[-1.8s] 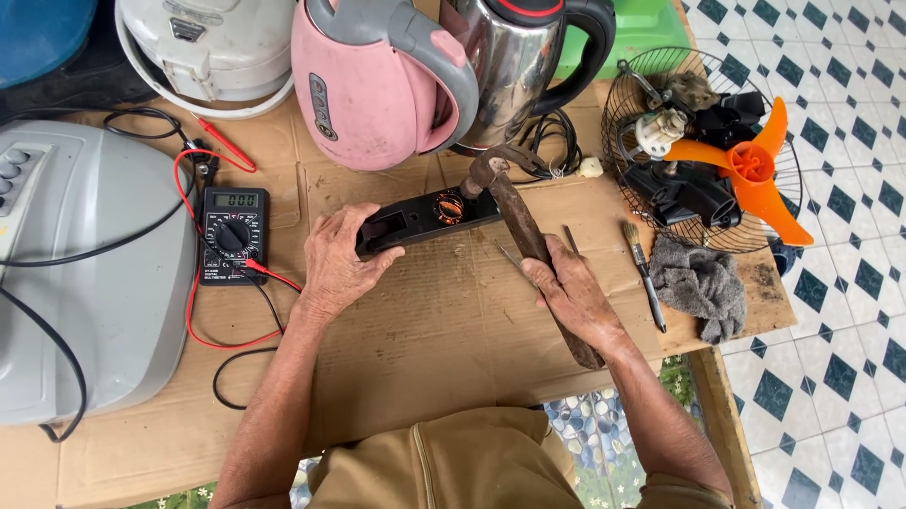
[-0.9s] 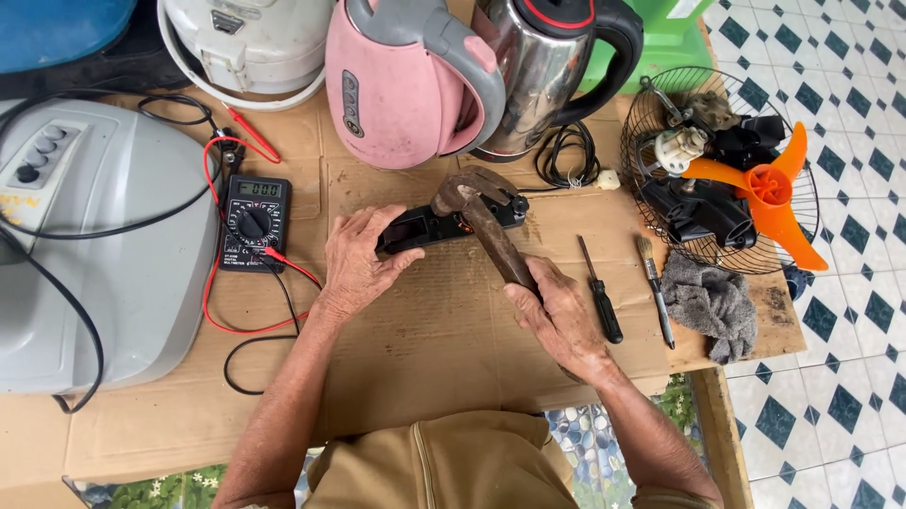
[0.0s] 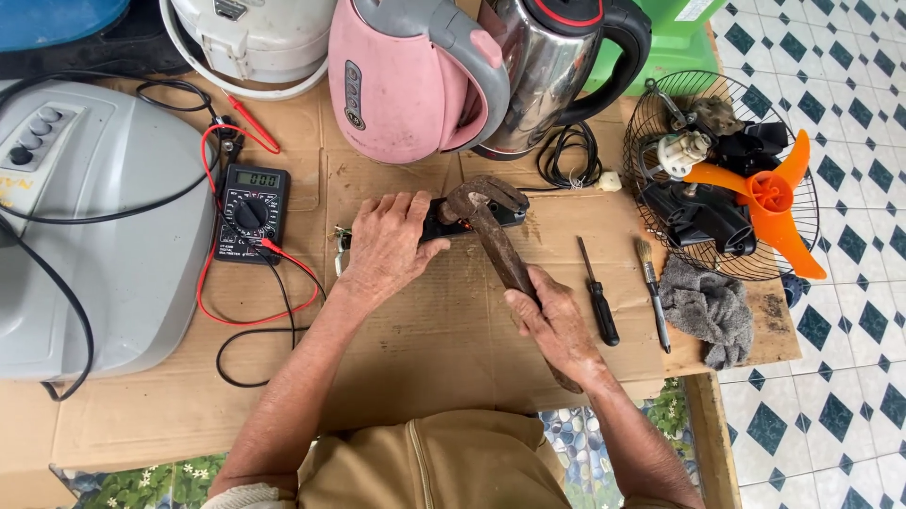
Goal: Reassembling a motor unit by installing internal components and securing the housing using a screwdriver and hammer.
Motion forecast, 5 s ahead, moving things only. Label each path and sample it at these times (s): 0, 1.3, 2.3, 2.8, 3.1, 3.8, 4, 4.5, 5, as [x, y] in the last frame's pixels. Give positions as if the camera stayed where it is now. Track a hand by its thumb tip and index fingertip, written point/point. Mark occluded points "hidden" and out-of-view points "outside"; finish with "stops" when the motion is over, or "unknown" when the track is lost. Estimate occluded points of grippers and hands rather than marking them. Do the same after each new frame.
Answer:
rusty claw hammer with wooden handle: [507, 262] [546, 264] [551, 255] [536, 262] [534, 260] [540, 255] [544, 259] [537, 263] [549, 261]
left hand: [442, 243]/[424, 195] [448, 245]/[425, 196] [457, 243]/[437, 197] stops
right hand: [502, 292]/[503, 284] [539, 292]/[544, 284] [544, 282]/[544, 284] [536, 294]/[535, 288] [533, 290]/[533, 287] [537, 284]/[534, 275] [540, 289]/[535, 285] [536, 296]/[533, 285] [543, 284]/[542, 275]

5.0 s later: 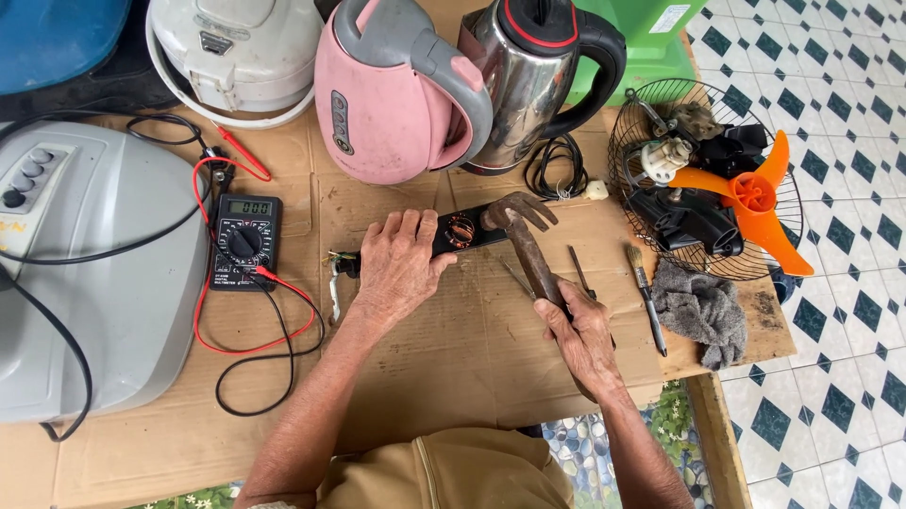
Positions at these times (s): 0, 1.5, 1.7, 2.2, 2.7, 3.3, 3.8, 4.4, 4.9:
rusty claw hammer with wooden handle: [541, 274] [622, 289] [624, 291] [622, 280] stops
clear-handled tester screwdriver: [525, 288] [525, 288] [525, 288] [525, 288] [525, 288] [525, 288] [525, 288] [568, 302] [548, 258]
left hand: [451, 257]/[429, 213] [452, 239]/[425, 202] [445, 232]/[422, 200] [449, 258]/[428, 211] stops
right hand: [536, 298]/[535, 288] [607, 300]/[632, 279] [612, 302]/[633, 282] [526, 239]/[514, 200] [511, 234]/[511, 211] [511, 232]/[505, 208] [577, 259]/[578, 242] [578, 309]/[581, 297] [557, 267]/[571, 252]

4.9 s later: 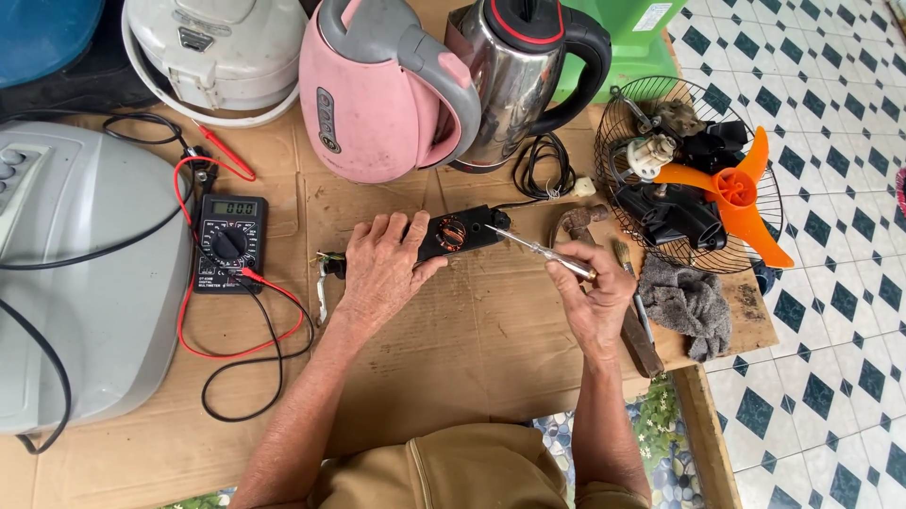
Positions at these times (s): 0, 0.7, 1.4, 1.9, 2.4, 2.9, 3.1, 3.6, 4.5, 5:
clear-handled tester screwdriver: [545, 253] [512, 214] [517, 214] [512, 212] [502, 208] [498, 212] [499, 213] [497, 209] [490, 208] [514, 212]
right hand: [545, 262]/[559, 247] [517, 221]/[515, 201] [510, 215]/[515, 203] [506, 211]/[509, 199] [503, 209]/[492, 193] [485, 214]/[494, 200] [487, 210]/[497, 197] [491, 201]/[490, 193] [485, 212]/[475, 196] [507, 207]/[517, 198]

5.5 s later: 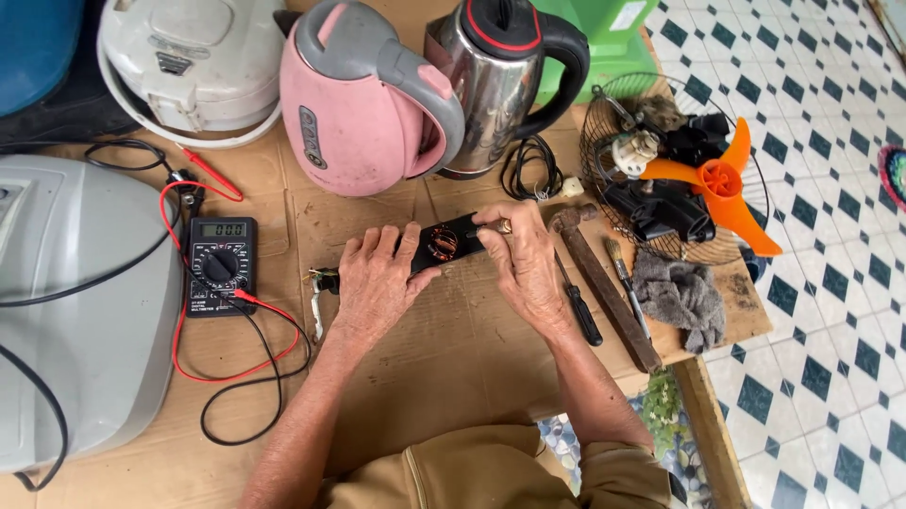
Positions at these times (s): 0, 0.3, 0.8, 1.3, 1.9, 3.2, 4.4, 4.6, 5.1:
clear-handled tester screwdriver: [495, 226] [497, 221] [506, 214] [489, 223] [486, 216] [466, 264] [450, 243] [451, 249] [439, 246]
left hand: [435, 267]/[412, 224] [437, 269]/[414, 224] [436, 268]/[414, 224] [435, 269]/[414, 225] [431, 274]/[405, 223] [415, 280]/[400, 246] [417, 280]/[400, 236] [416, 279]/[398, 235] [409, 280]/[394, 235]
right hand: [480, 230]/[481, 217] [486, 222]/[486, 209] [504, 205]/[512, 196] [478, 228]/[484, 213] [471, 214]/[486, 205] [458, 264]/[471, 254] [445, 241]/[455, 232] [443, 251]/[453, 241] [431, 247]/[440, 235]

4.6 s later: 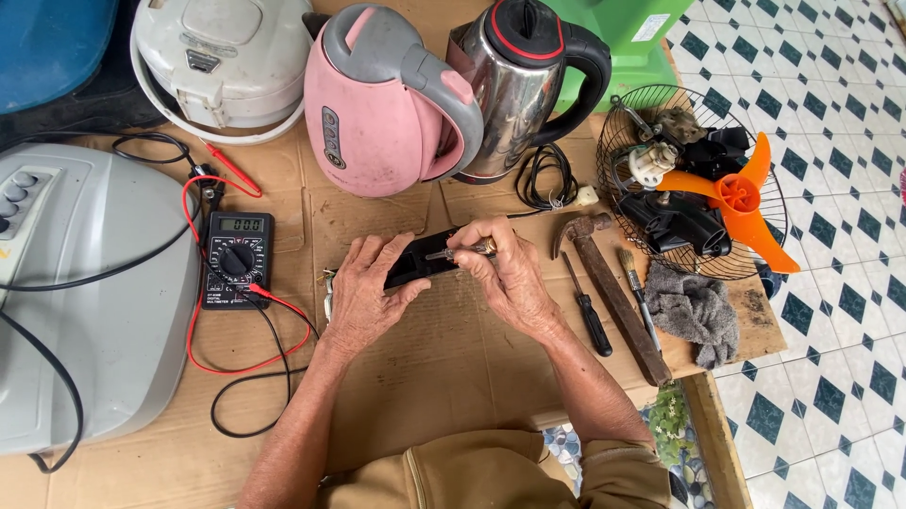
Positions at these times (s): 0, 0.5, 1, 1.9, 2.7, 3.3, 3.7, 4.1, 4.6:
long black motor housing with copper coil: [423, 259] [415, 260] [414, 257] [418, 256] [411, 255] [413, 259] [402, 261] stops
clear-handled tester screwdriver: [464, 250] [453, 247] [431, 234] [437, 233] [432, 229] [427, 238] [421, 239] [416, 239] [423, 257]
left hand: [429, 279]/[412, 236] [422, 281]/[408, 236] [419, 277]/[405, 233] [420, 279]/[405, 233] [418, 278]/[401, 232] [419, 280]/[403, 234] [414, 275]/[394, 244] [417, 278]/[400, 232] [412, 276]/[395, 233]
right hand: [457, 252]/[466, 242] [444, 248]/[454, 236] [427, 239]/[432, 221] [432, 243]/[435, 229] [421, 221]/[424, 200] [421, 218]/[419, 214] [406, 252]/[368, 244] [408, 219]/[403, 213] [437, 264]/[425, 255]

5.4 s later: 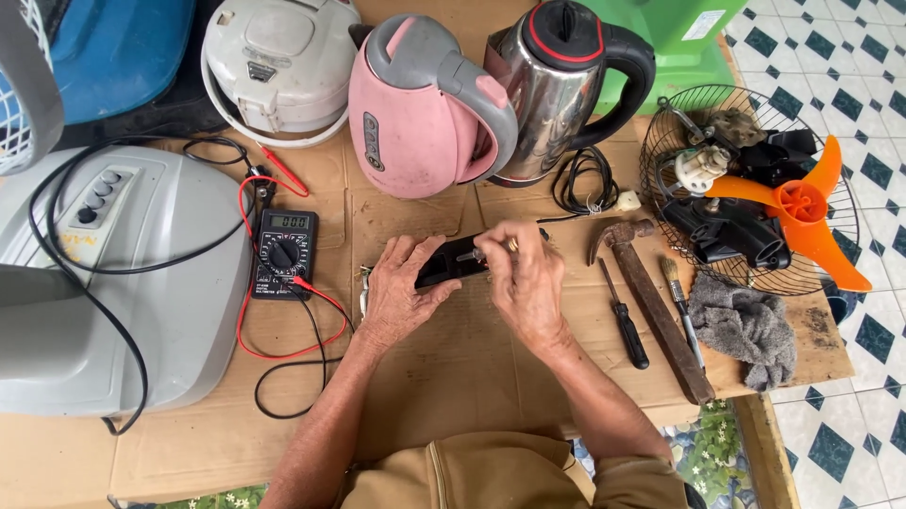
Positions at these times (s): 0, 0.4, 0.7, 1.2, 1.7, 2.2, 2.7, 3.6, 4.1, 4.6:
clear-handled tester screwdriver: [490, 250] [475, 285] [471, 247] [599, 273] [644, 330] [590, 261] [594, 259] [573, 246] [603, 239] [610, 239]
left hand: [460, 279]/[446, 239] [459, 278]/[446, 239] [461, 281]/[445, 240] [458, 281]/[443, 236] [492, 296]/[466, 238] [656, 437]/[668, 438] [493, 285]/[470, 231] [466, 283]/[447, 238] [462, 292]/[456, 248] [459, 287]/[454, 248]
right hand: [490, 238]/[495, 238] [463, 286]/[459, 275] [451, 246]/[464, 238] [633, 262]/[631, 261] [694, 324]/[682, 323] [627, 269]/[626, 258] [645, 255]/[638, 251] [603, 238]/[595, 239] [622, 229]/[616, 233] [656, 239]/[643, 239]

